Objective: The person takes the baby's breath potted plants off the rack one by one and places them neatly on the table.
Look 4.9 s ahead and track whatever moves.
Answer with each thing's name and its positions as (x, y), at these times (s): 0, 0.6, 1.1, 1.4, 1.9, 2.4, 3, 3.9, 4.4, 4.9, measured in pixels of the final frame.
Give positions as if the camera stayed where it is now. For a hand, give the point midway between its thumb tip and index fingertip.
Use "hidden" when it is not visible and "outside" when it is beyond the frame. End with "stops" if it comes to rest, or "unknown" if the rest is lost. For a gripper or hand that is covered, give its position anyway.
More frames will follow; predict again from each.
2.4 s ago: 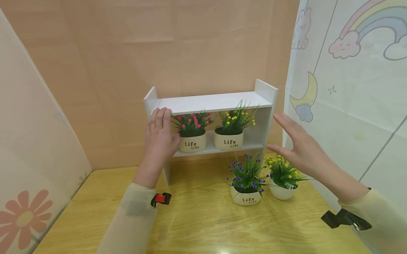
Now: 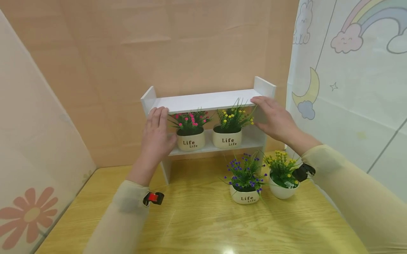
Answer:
left hand: (172, 122) (170, 121) (174, 129) (174, 133) (173, 139) (172, 143) (181, 143) (184, 140) (187, 136) (189, 132)

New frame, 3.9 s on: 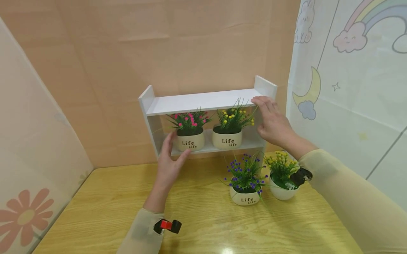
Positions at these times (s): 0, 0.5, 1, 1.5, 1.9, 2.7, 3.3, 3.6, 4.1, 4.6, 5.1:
pink-flowered plant in cream Life pot: (190, 134) (190, 134) (190, 134) (190, 134) (190, 134) (189, 137) (187, 142) (185, 147) (186, 159) (192, 171) (198, 177)
left hand: (183, 141) (186, 136) (188, 133) (189, 132) (189, 132) (188, 137) (185, 143) (182, 148) (185, 163) (192, 174) (196, 179)

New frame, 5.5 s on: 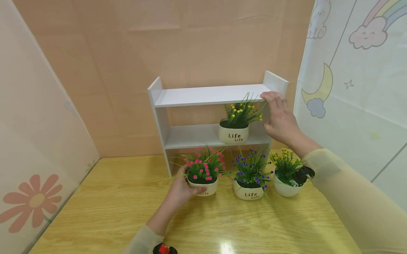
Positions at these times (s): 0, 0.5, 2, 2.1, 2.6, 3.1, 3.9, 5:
pink-flowered plant in cream Life pot: (203, 176) (204, 180) (206, 183) stops
left hand: (201, 178) (202, 183) (193, 186) (191, 185) (183, 179) (184, 170) (213, 136) (231, 123)

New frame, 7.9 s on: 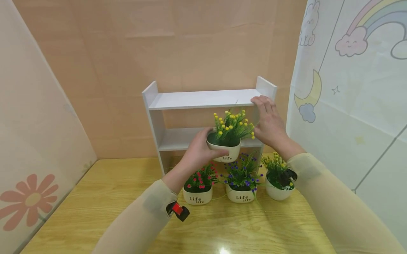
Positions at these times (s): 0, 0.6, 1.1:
yellow-flowered plant in cream Life pot: (226, 141) (216, 145) (199, 143)
left hand: (225, 140) (215, 143) (198, 143)

